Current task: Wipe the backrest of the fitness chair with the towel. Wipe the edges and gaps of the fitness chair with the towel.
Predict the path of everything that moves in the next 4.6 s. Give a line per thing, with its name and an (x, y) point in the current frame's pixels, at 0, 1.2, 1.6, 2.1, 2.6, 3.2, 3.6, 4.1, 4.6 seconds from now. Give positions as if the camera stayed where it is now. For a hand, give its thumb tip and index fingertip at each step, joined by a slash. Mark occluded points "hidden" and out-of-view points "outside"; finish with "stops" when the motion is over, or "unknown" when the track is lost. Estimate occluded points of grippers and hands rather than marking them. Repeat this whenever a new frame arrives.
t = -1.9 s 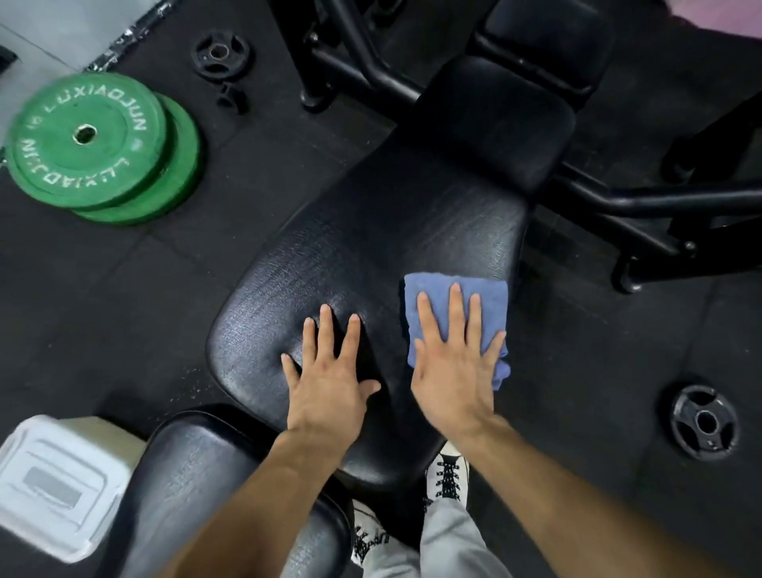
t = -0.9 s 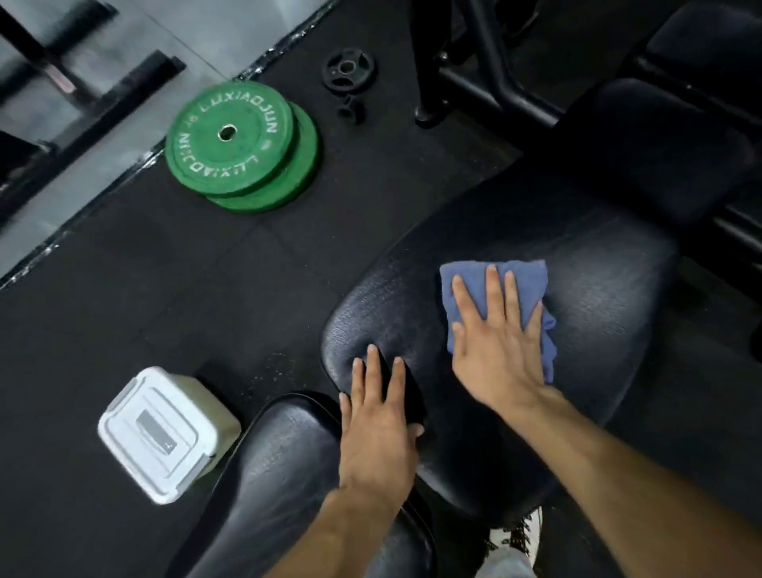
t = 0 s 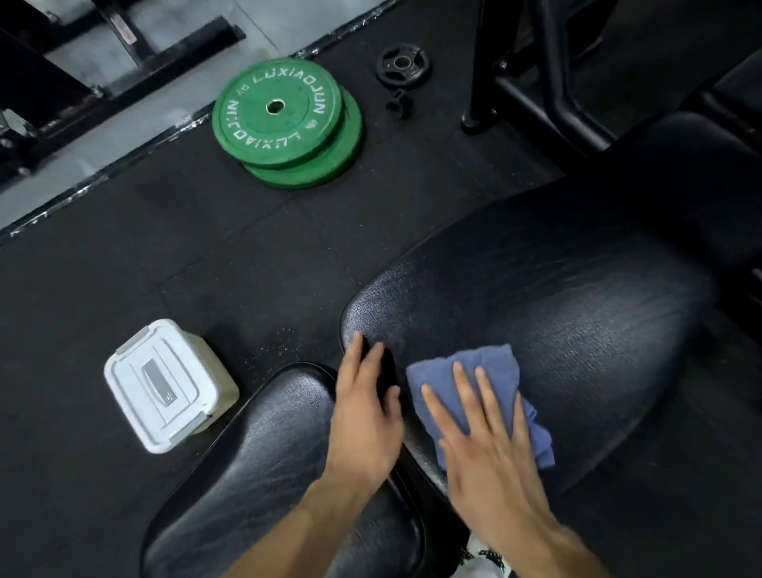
blue towel: (476, 405) (400, 318) (428, 291) (420, 306) (463, 457) (568, 481) outside outside outside
left hand: (389, 386)/(375, 338) (331, 368)/(330, 340) (327, 357)/(340, 338) (329, 356)/(341, 337) (340, 357)/(353, 340) (455, 404)/(461, 366) (633, 411)/(638, 406) (739, 277)/(745, 282) outside
right hand: (456, 458)/(437, 388) (375, 358)/(358, 312) (409, 314)/(398, 275) (392, 335)/(380, 290) (450, 497)/(436, 485) (583, 506)/(574, 443) outside outside outside

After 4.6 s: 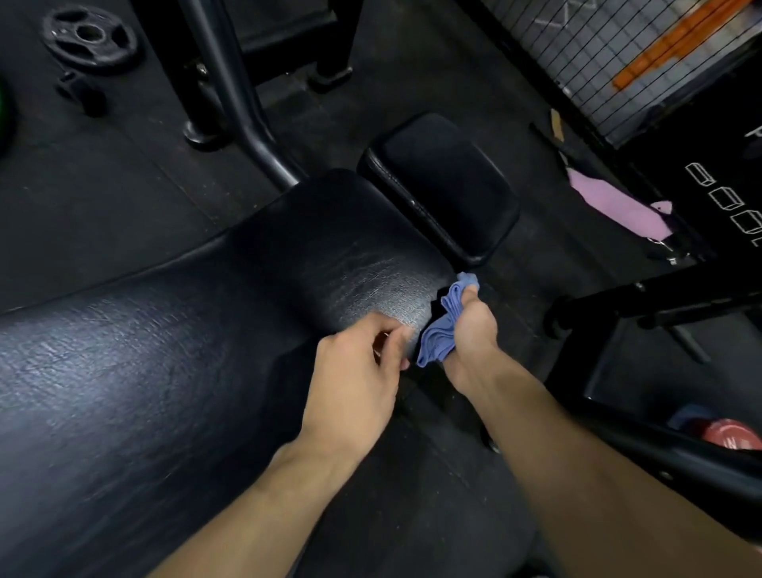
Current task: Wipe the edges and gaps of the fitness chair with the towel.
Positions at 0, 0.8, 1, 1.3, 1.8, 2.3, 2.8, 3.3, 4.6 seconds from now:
blue towel: (446, 319) (378, 413) (347, 465) (315, 530) outside outside outside outside outside
left hand: (405, 327)/(411, 337) (311, 445)/(330, 386) (262, 516)/(295, 438) outside/(230, 538) outside outside outside outside outside
right hand: (465, 285)/(452, 297) (405, 381)/(396, 373) (373, 429)/(361, 411) (344, 492)/(327, 476) outside outside outside outside/(300, 542) outside

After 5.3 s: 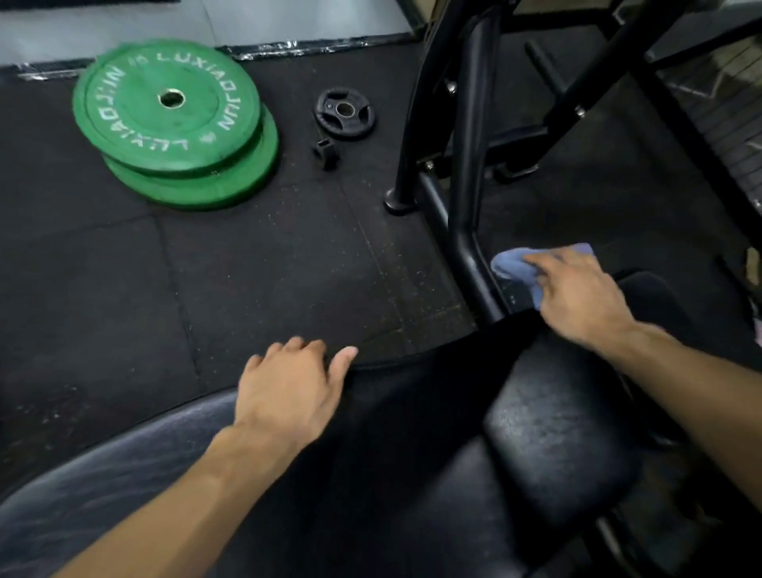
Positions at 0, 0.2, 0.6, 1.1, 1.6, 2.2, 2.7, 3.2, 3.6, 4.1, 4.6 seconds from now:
blue towel: (538, 267) (516, 305) (551, 318) (481, 315) (456, 337) (316, 368) (266, 373) (145, 411) (251, 374) (56, 450) outside
left hand: (348, 347)/(322, 375) (343, 354)/(319, 389) (341, 355)/(320, 392) (337, 354)/(320, 383) (337, 350)/(322, 385) (295, 363)/(295, 372) (109, 414)/(107, 449) (88, 426)/(94, 448) (63, 446)/(64, 467) outside outside
right hand: (537, 290)/(526, 270) (528, 297)/(515, 303) (523, 289)/(523, 307) (480, 297)/(484, 307) (447, 314)/(470, 339) (323, 362)/(326, 377) (280, 351)/(278, 384) (150, 392)/(172, 409) (253, 351)/(260, 385) (53, 432)/(80, 448) outside

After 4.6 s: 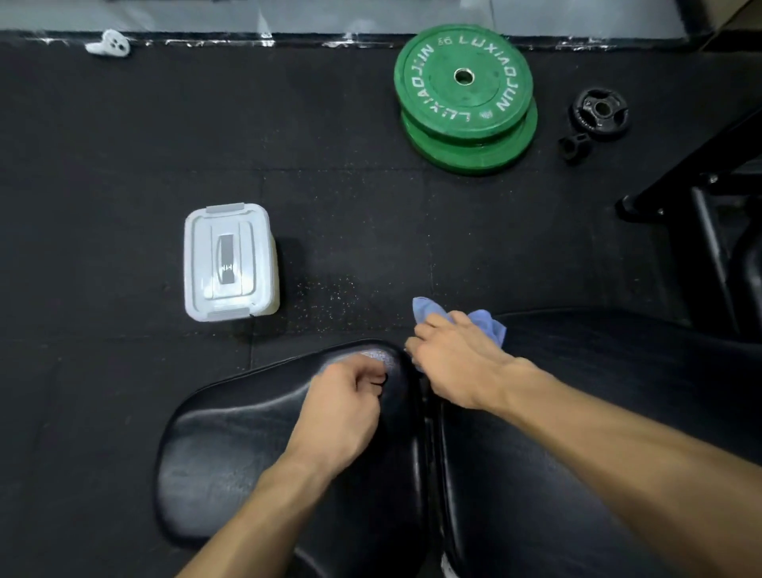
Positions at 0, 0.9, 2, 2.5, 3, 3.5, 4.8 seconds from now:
blue towel: (457, 324) (397, 448) (364, 456) (380, 478) (408, 555) (330, 567) (245, 449)
left hand: (360, 381)/(389, 373) (278, 502)/(268, 406) (253, 500)/(278, 408) (257, 503)/(286, 413) (251, 503)/(287, 419) (276, 433)/(317, 367) (277, 346)/(290, 363)
right hand: (436, 363)/(427, 363) (350, 468)/(363, 418) (321, 453)/(351, 405) (340, 460)/(377, 418) (376, 539)/(426, 515) (308, 531)/(354, 561) (190, 428)/(239, 398)

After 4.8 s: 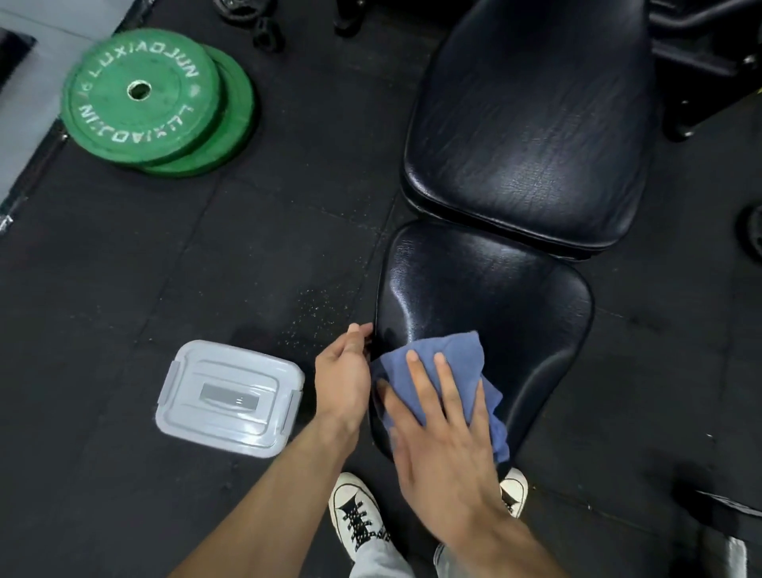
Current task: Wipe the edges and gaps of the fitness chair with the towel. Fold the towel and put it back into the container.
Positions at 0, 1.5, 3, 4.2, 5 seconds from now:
blue towel: (441, 391) (409, 199) (405, 428) (508, 460) (534, 386)
left hand: (358, 329)/(379, 324) (360, 320)/(374, 320) (358, 407)/(350, 408) (470, 507)/(479, 503) (542, 428)/(557, 444)
right hand: (403, 439)/(393, 385) (399, 220)/(393, 190) (391, 530)/(392, 538) (525, 465)/(514, 460) (564, 374)/(535, 380)

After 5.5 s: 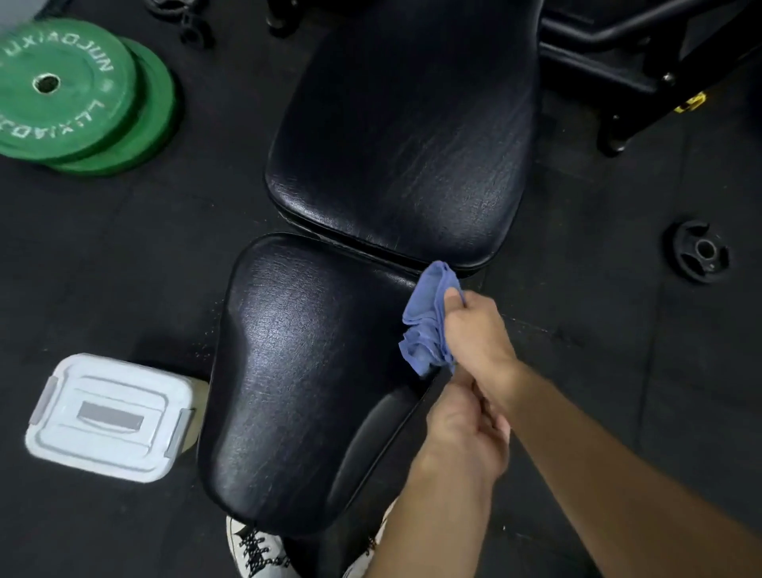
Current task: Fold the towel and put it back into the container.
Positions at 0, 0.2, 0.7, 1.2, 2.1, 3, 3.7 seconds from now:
blue towel: (431, 319) (406, 305) (469, 300) (424, 365) outside outside (103, 417)
left hand: (482, 359)/(493, 365) (474, 334)/(498, 322) (457, 351)/(475, 335) (342, 303)/(395, 317) outside outside (83, 408)/(80, 402)
right hand: (452, 291)/(443, 317) (411, 269)/(421, 281) (530, 255)/(493, 244) (561, 333)/(478, 312) outside outside (129, 421)/(131, 428)

